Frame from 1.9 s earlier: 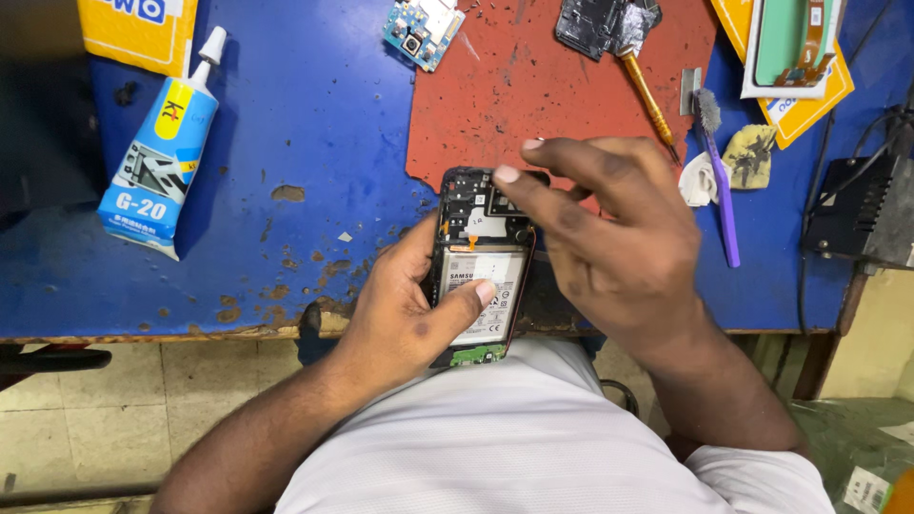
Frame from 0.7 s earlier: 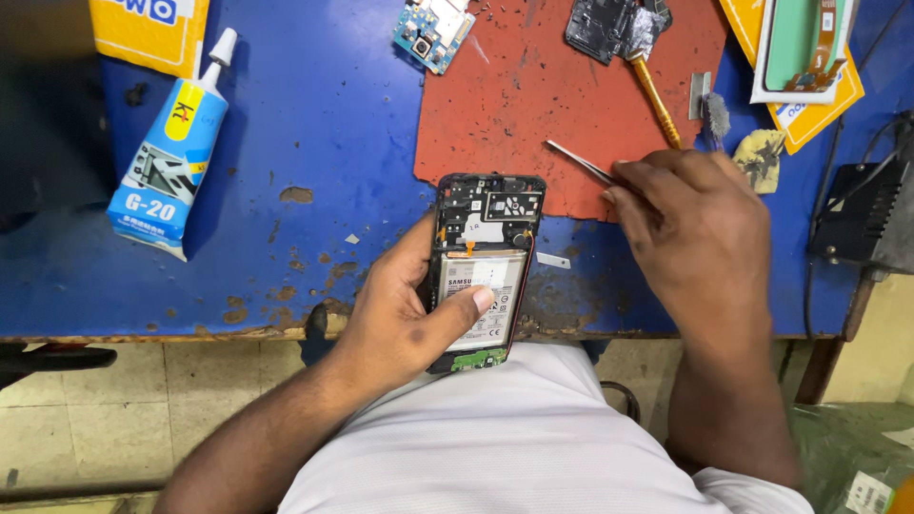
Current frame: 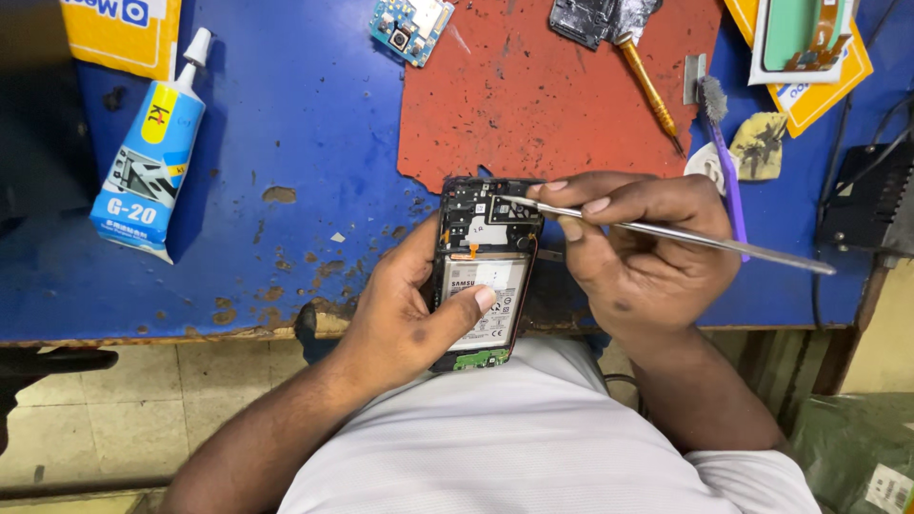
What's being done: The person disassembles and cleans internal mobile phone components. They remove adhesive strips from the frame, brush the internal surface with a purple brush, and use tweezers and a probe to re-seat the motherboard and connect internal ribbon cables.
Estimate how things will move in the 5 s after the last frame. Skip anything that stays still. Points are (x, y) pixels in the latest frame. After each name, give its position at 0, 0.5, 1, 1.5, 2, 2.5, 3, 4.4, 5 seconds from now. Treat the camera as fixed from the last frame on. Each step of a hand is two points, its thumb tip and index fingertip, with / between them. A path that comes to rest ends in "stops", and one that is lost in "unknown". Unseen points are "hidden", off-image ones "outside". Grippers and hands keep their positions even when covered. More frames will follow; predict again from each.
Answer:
opened Samsung phone with battery: (484, 274) (484, 274) (483, 274) (484, 274) (484, 275) (486, 276) (486, 276) (386, 265) (324, 294)
steel tweezers: (664, 233) (660, 229) (662, 234) (656, 238) (665, 235) (662, 244) (655, 239) (616, 170) hidden
left hand: (485, 294)/(493, 224) (488, 294)/(495, 222) (487, 294)/(493, 223) (488, 295)/(496, 228) (488, 296)/(496, 226) (488, 297)/(497, 226) (489, 298)/(497, 229) (393, 289)/(393, 214) (334, 310)/(327, 241)
right hand: (579, 210)/(618, 200) (567, 210)/(607, 195) (567, 210)/(606, 200) (562, 215)/(599, 203) (570, 207)/(609, 201) (565, 215)/(602, 205) (562, 209)/(601, 203) (628, 171)/(637, 151) (422, 66)/outside

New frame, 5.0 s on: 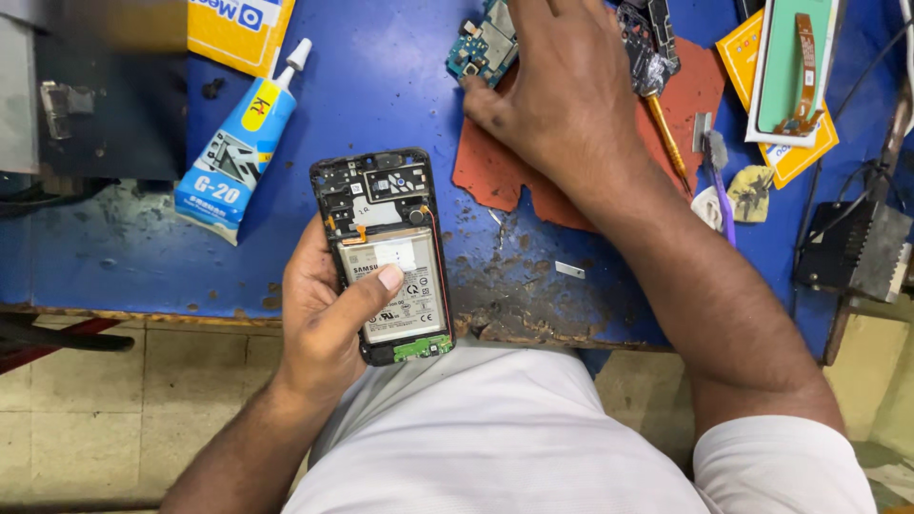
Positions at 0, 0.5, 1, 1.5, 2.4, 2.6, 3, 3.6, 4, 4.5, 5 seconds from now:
opened Samsung phone with battery: (384, 257) (405, 248) (433, 239) (464, 250) (470, 248) (468, 249) (471, 251) (479, 251) (477, 251) (478, 255) (481, 259)
blue-green phone motherboard: (488, 46) (623, 101) (622, 184) (649, 182) (543, 246) (548, 244) (542, 247) (567, 231) (573, 196) (518, 194) (508, 209)
left hand: (392, 272)/(392, 211) (414, 267)/(421, 197) (451, 257)/(460, 182) (477, 258)/(484, 187) (484, 257)/(483, 196) (482, 256)/(482, 197) (485, 257)/(486, 197) (490, 257)/(491, 197) (490, 259)/(491, 193) (491, 262)/(494, 199) (490, 268)/(501, 201)
right hand: (477, 82)/outside (706, 92)/(599, 71) (689, 185)/(608, 158) (660, 205)/(597, 139) (551, 239)/(542, 223) (553, 241)/(547, 224) (554, 239)/(545, 224) (574, 231)/(566, 216) (583, 214)/(575, 197) (554, 201)/(563, 164) (544, 217)/(544, 185)

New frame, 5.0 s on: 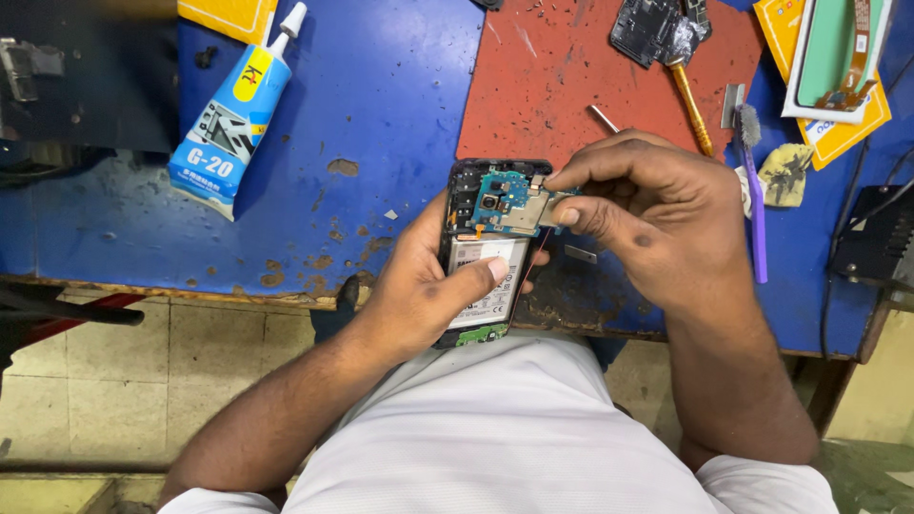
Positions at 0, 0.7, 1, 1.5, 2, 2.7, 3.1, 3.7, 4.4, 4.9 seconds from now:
opened Samsung phone with battery: (488, 254) (495, 258) (497, 258) (497, 259) (496, 264) (502, 268) (510, 278) (507, 278) (529, 271) (526, 267)
blue-green phone motherboard: (520, 203) (510, 206) (511, 208) (506, 212) (507, 210) (512, 221) (523, 235) (519, 231) (543, 216) (538, 214)
left hand: (498, 265)/(513, 193) (502, 269)/(520, 193) (507, 263)/(520, 192) (503, 232)/(522, 202) (494, 231)/(517, 212) (512, 242)/(523, 229) (526, 251)/(533, 239) (525, 250)/(530, 237) (489, 227)/(503, 219) (490, 217)/(495, 218)
right hand: (558, 213)/(560, 178) (549, 210)/(553, 176) (546, 207)/(561, 169) (538, 209)/(557, 184) (542, 213)/(565, 163) (556, 229)/(557, 217) (562, 222)/(552, 199) (549, 213)/(546, 200) (566, 232)/(566, 194) (557, 230)/(561, 191)

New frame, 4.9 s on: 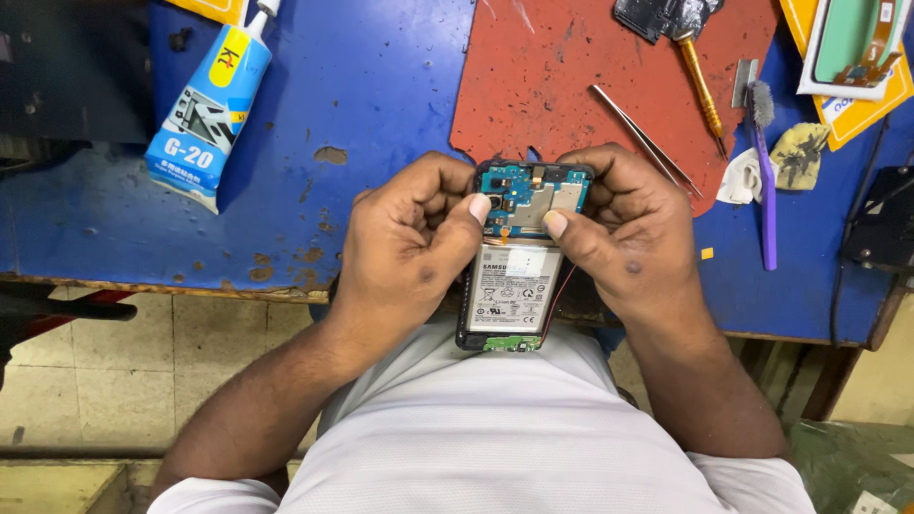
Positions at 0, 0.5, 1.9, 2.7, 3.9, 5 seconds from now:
opened Samsung phone with battery: (518, 257) (521, 249) (481, 214) (493, 229) (525, 225) (532, 219)
steel tweezers: (647, 141) (647, 141) (647, 141) (647, 141) (727, 192) (641, 234)
blue-green phone motherboard: (531, 200) (533, 197) (469, 156) (486, 192) (480, 194) (479, 205)
left hand: (480, 204)/(485, 205) (498, 238)/(488, 235) (483, 196)/(481, 169) (499, 227)/(497, 195) (496, 212)/(481, 165) (497, 203)/(507, 172)
right hand: (552, 217)/(556, 174) (553, 218)/(561, 173) (552, 257)/(553, 222) (550, 233)/(560, 207) (626, 206)/(667, 181) (552, 215)/(582, 208)

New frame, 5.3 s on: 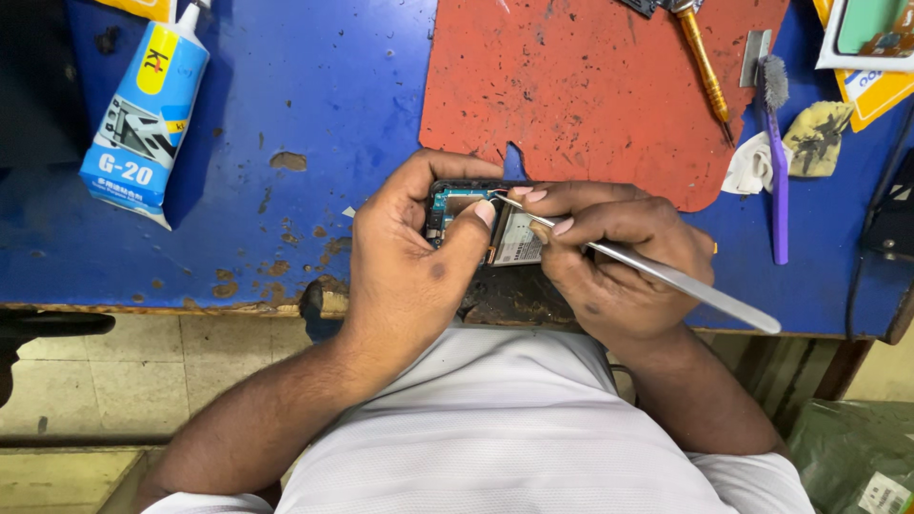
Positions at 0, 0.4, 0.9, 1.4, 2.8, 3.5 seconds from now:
steel tweezers: (637, 261) (638, 262) (627, 282) (627, 288) (625, 287) (640, 256)
left hand: (487, 206)/(492, 176) (485, 207)/(491, 178) (487, 211)/(491, 189) stops
right hand: (539, 227)/(572, 220) (538, 228)/(570, 222) (532, 235)/(570, 239) (530, 236)/(569, 241) (525, 244)/(561, 245) (543, 241)/(571, 229)

